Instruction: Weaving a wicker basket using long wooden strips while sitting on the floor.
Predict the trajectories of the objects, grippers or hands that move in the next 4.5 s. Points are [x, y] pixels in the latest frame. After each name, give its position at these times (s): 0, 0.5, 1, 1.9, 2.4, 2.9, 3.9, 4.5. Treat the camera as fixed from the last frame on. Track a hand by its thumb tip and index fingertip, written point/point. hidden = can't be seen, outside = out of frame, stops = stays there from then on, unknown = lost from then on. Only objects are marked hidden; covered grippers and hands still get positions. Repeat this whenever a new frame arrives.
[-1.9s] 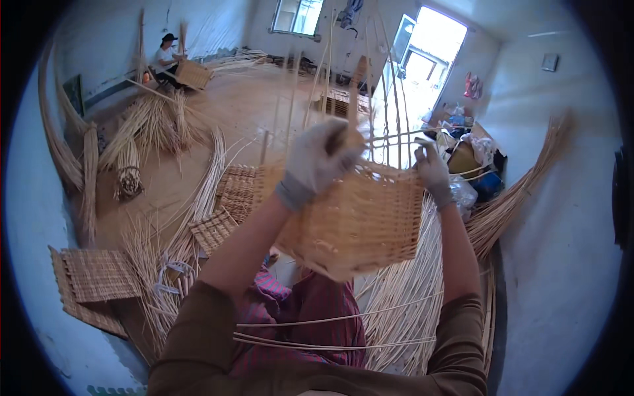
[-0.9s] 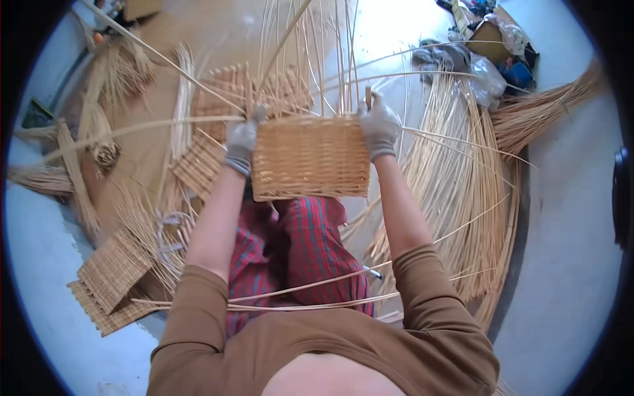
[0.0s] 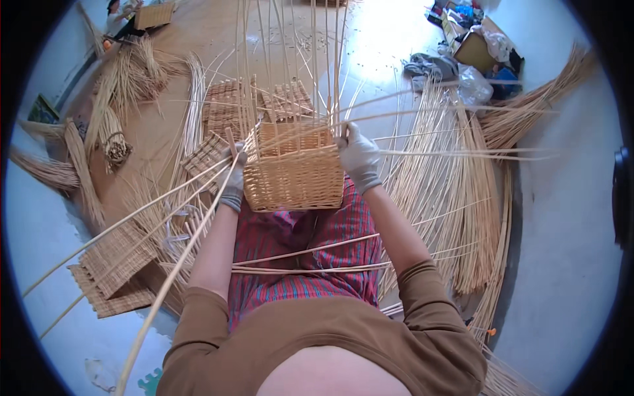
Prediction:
partly woven wicker basket: [294, 170] [291, 166] [303, 164] [296, 157] [297, 164] [296, 163] [296, 163] [292, 166]
left hand: [245, 150]/[242, 143] [250, 177]/[247, 170] [270, 165]/[263, 140] [275, 153]/[267, 150] [279, 149]/[275, 151] [282, 149]/[276, 156] [328, 141]/[314, 144] [332, 165]/[327, 141]
right hand: [339, 138]/[352, 125] [329, 154]/[337, 137] [338, 157]/[334, 163] [286, 151]/[286, 149] [335, 142]/[335, 136] [343, 141]/[343, 128] [376, 135]/[370, 133] [360, 128]/[361, 122]

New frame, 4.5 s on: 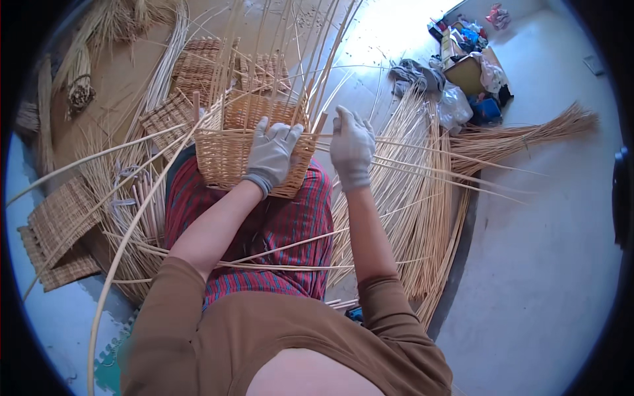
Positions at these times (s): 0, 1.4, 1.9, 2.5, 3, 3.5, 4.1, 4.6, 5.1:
left hand: [297, 154]/[298, 127] [174, 106]/[189, 93] [223, 132]/[207, 122] [230, 125]/[216, 121] [248, 130]/[245, 117] [259, 126]/[250, 126] [292, 131]/[288, 135] [310, 143]/[311, 102] [312, 148]/[315, 121]
right hand: [338, 123]/[340, 116] [268, 133]/[281, 138] [275, 104]/[279, 103] [297, 123]/[296, 118] [315, 141]/[318, 143] [323, 133]/[328, 122] [339, 123]/[346, 121] [382, 128]/[383, 123] [288, 153]/[284, 133]

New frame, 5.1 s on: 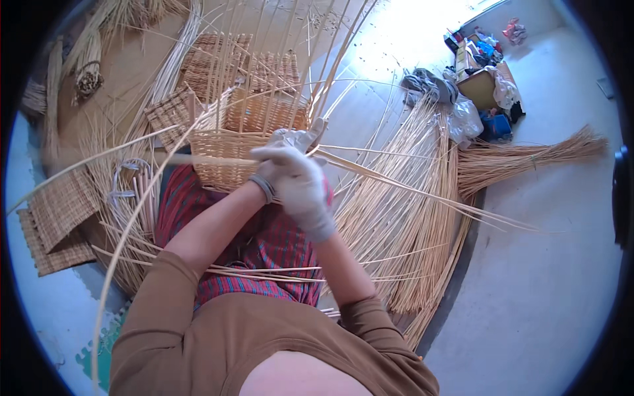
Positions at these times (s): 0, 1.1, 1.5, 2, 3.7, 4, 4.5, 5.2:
partly woven wicker basket: [250, 141] [258, 147] [261, 146] [250, 144] [254, 148] [252, 145] [248, 148] [254, 147]
left hand: [313, 155]/[318, 127] [202, 147]/[196, 127] [198, 144]/[196, 129] [194, 142]/[190, 124] [266, 133]/[267, 102] [304, 156]/[318, 123] [286, 131]/[290, 126] [317, 151]/[326, 133]
right hand: [285, 161]/[281, 140] [220, 80]/[254, 89] [220, 69]/[245, 61] [197, 14]/outside [360, 149]/[367, 138] [353, 157]/[360, 157] [328, 109]/[332, 96] [313, 128]/[327, 126]

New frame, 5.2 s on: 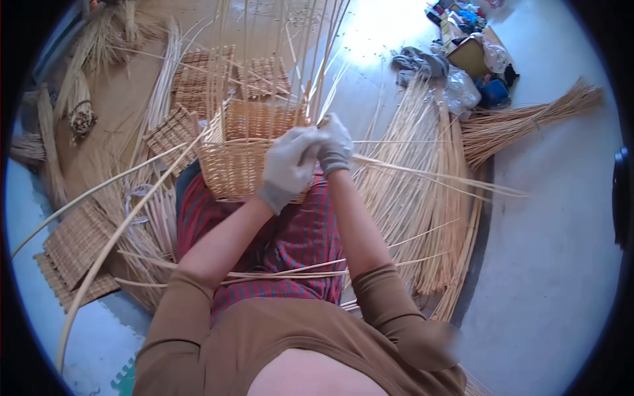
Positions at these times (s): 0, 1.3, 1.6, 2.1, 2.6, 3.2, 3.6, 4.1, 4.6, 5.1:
left hand: [318, 147]/[323, 128] [161, 156]/[179, 147] [189, 164]/[184, 146] [177, 126]/[202, 119] [217, 136]/[211, 138] [252, 140]/[249, 140] [259, 134]/[251, 145] [303, 132]/[297, 136] [217, 155]/[203, 144] [221, 147]/[211, 139]
right hand: [312, 125]/[325, 121] [279, 169]/[284, 148] [169, 257]/[169, 238] [290, 131]/[282, 133] [234, 81]/[236, 54] [317, 147]/[323, 139] [331, 118]/[334, 106] [348, 85]/[363, 57] [266, 169]/[255, 148] [303, 125]/[310, 120]

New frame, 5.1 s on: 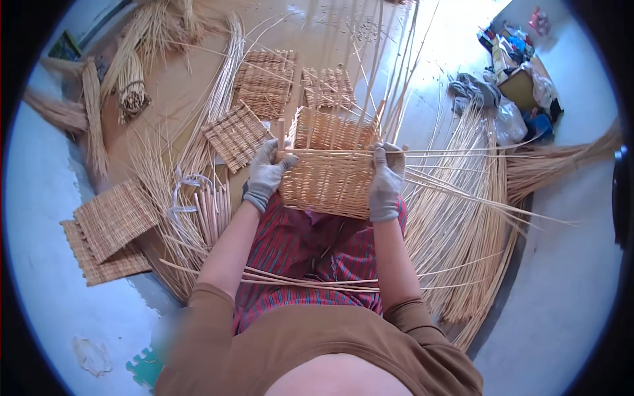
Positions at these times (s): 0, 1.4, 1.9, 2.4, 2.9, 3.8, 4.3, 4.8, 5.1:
partly woven wicker basket: [330, 165] [345, 168] [331, 166] [350, 165] [347, 167] [345, 174] [344, 167] [337, 166] [346, 167]
left hand: [295, 155]/[285, 145] [305, 163]/[301, 130] [309, 169]/[305, 134] [307, 168]/[310, 139] [302, 166]/[307, 140] [297, 150]/[301, 121] [302, 156]/[297, 131] [321, 143]/[319, 145] [321, 143]/[314, 147]
right hand: [378, 147]/[385, 143] [324, 156]/[305, 164] [320, 152]/[323, 145] [312, 152]/[317, 147] [314, 143]/[317, 143] [307, 138]/[313, 136] [402, 144]/[408, 146] [381, 127]/[388, 121] [371, 103]/[380, 81]

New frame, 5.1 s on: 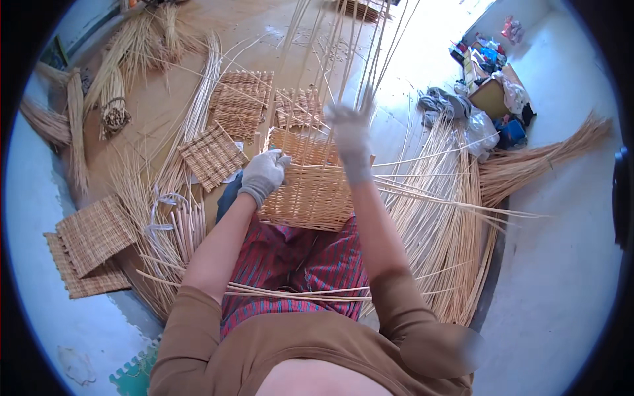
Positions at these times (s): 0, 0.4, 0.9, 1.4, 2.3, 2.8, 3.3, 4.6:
partly woven wicker basket: [307, 182] [295, 181] [297, 182] [297, 177] [377, 240] [319, 173] [291, 187] [296, 192]
left hand: [281, 160]/[275, 165] [294, 142]/[273, 139] [321, 159]/[313, 160] [308, 187]/[305, 173] [302, 150]/[331, 147] [397, 237]/[405, 165] [324, 201]/[329, 172] [283, 144]/[266, 117]
right hand: [326, 119]/[334, 98] [349, 160]/[346, 155] [351, 120]/[361, 102] [324, 167]/[329, 160] [431, 300]/[428, 270] [380, 193]/[370, 187] [335, 170]/[336, 159] [284, 83]/[290, 70]

